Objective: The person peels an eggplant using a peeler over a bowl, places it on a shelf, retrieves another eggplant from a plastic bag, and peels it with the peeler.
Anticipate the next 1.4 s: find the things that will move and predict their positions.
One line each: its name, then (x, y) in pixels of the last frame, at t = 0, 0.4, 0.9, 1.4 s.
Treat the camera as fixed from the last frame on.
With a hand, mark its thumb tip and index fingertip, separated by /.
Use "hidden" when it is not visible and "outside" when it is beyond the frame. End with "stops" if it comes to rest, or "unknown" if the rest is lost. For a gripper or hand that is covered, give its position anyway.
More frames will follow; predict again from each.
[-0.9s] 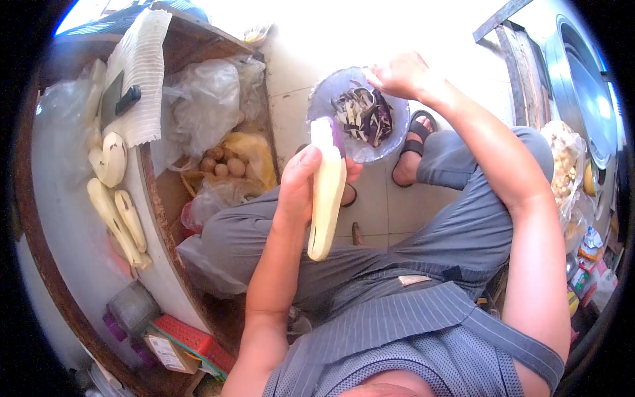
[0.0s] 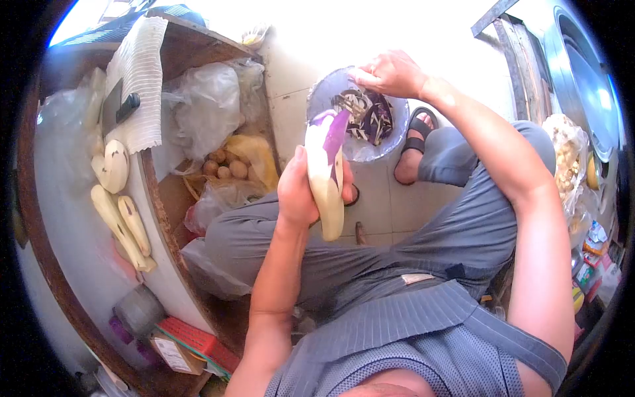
long, mostly peeled eggplant: (326, 174) (328, 167) (338, 157) (338, 168)
metal vegetable peeler: (354, 79) (323, 92) (341, 99) (350, 119)
left hand: (299, 144)/(342, 153) (329, 159)/(337, 146) (354, 166)/(343, 137) (358, 177)/(334, 134)
right hand: (352, 79)/(368, 80) (336, 80)/(352, 82) (339, 77)/(358, 80) (339, 91)/(360, 90)

